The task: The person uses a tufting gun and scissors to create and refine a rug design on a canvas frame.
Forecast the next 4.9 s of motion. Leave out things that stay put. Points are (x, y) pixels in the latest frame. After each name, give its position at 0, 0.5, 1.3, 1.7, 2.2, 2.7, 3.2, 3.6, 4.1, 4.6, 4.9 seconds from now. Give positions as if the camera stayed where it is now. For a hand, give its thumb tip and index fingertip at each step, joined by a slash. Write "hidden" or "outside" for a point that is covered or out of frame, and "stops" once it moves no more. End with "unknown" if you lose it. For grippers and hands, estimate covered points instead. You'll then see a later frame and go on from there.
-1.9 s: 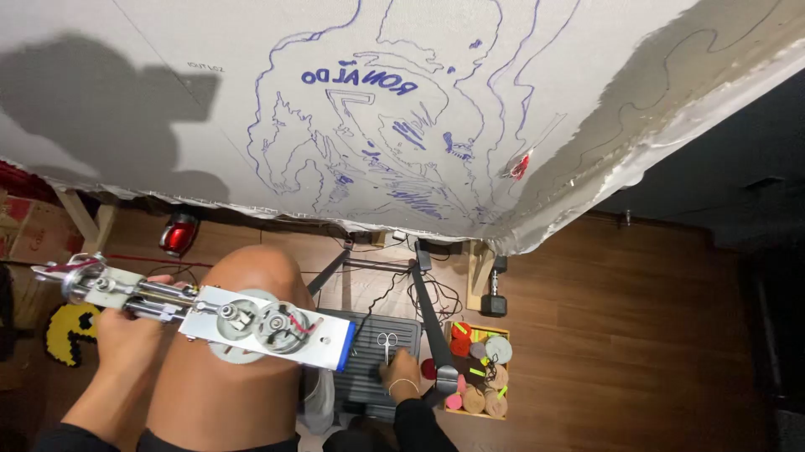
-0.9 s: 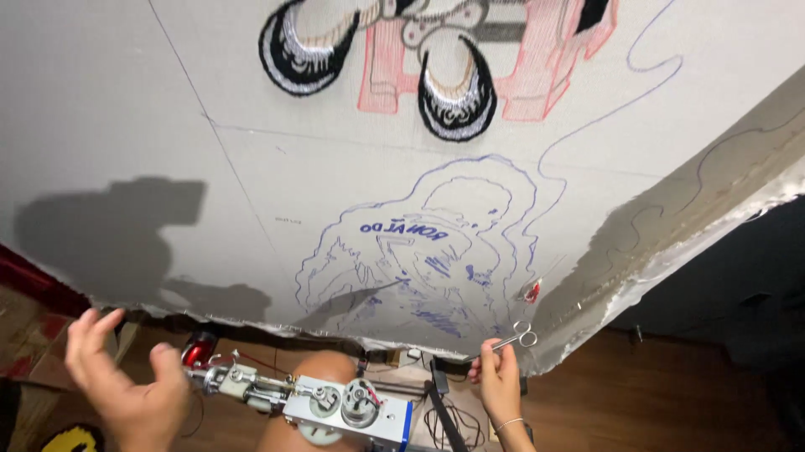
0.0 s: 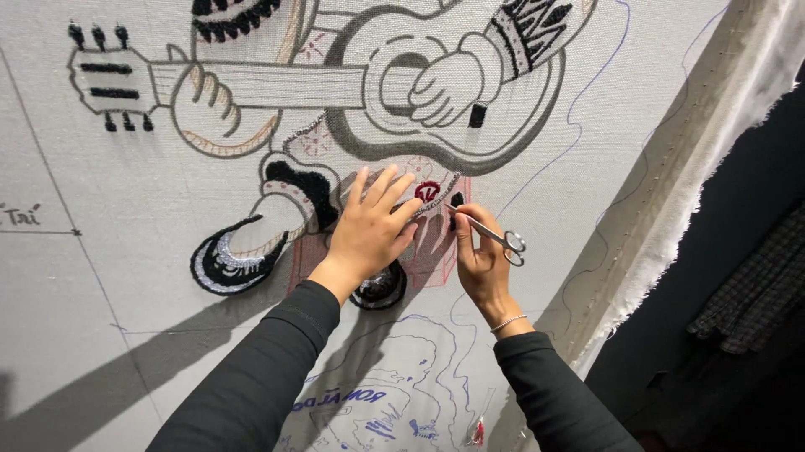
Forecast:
small metal scissors: (492, 235) (472, 232) (454, 222) (470, 220) (463, 219) (461, 223) (460, 225) (467, 225) (459, 225) (464, 222) (467, 221)
left hand: (413, 227)/(413, 202) (406, 231)/(419, 195) (396, 236)/(420, 196) (394, 236)/(419, 196) (394, 242)/(421, 198) stops
right hand: (457, 218)/(458, 211) (443, 216)/(445, 208) (429, 206)/(431, 199) (441, 208)/(443, 199) (433, 207)/(435, 198) (431, 208)/(433, 201) (433, 209)/(433, 200) (438, 210)/(439, 202) (429, 208)/(431, 199) (434, 208)/(436, 202) (436, 207)/(438, 199)

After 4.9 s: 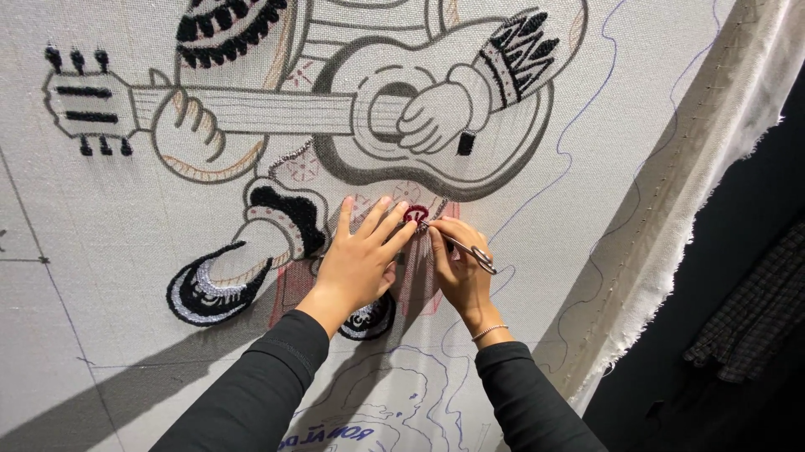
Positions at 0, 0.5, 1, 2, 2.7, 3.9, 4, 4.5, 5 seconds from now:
small metal scissors: (463, 247) (456, 250) (458, 250) (469, 251) (464, 247) (455, 246) (448, 248) (457, 247) (449, 235)
left hand: (389, 269)/(411, 223) (389, 269)/(411, 222) (388, 265)/(402, 224) (388, 265)/(402, 224) (388, 268)/(403, 224) (385, 267)/(401, 214) (382, 264)/(396, 210) (379, 264)/(395, 211) (379, 274)/(398, 220)
right hand: (432, 233)/(434, 225) (424, 234)/(427, 225) (427, 234)/(430, 225) (435, 235)/(437, 228) (428, 232)/(431, 226) (422, 229)/(426, 222) (420, 230)/(422, 221) (419, 231)/(423, 224) (414, 226)/(417, 217)

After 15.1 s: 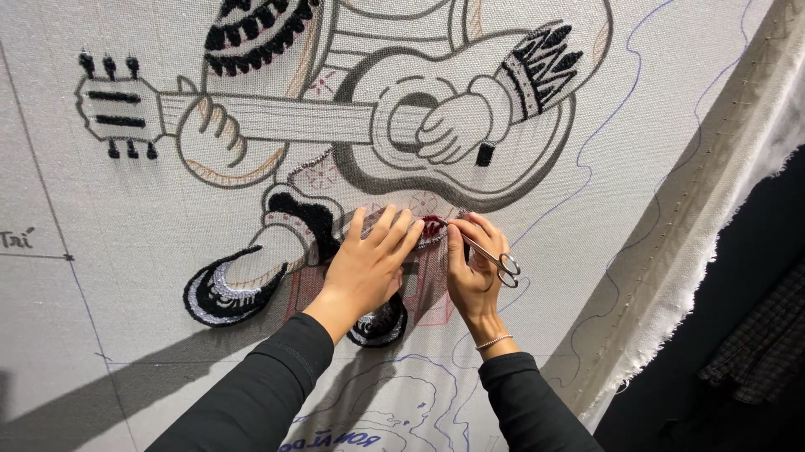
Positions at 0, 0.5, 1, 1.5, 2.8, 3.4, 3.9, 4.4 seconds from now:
small metal scissors: (485, 254) (481, 253) (479, 245) (467, 242) (478, 241) stops

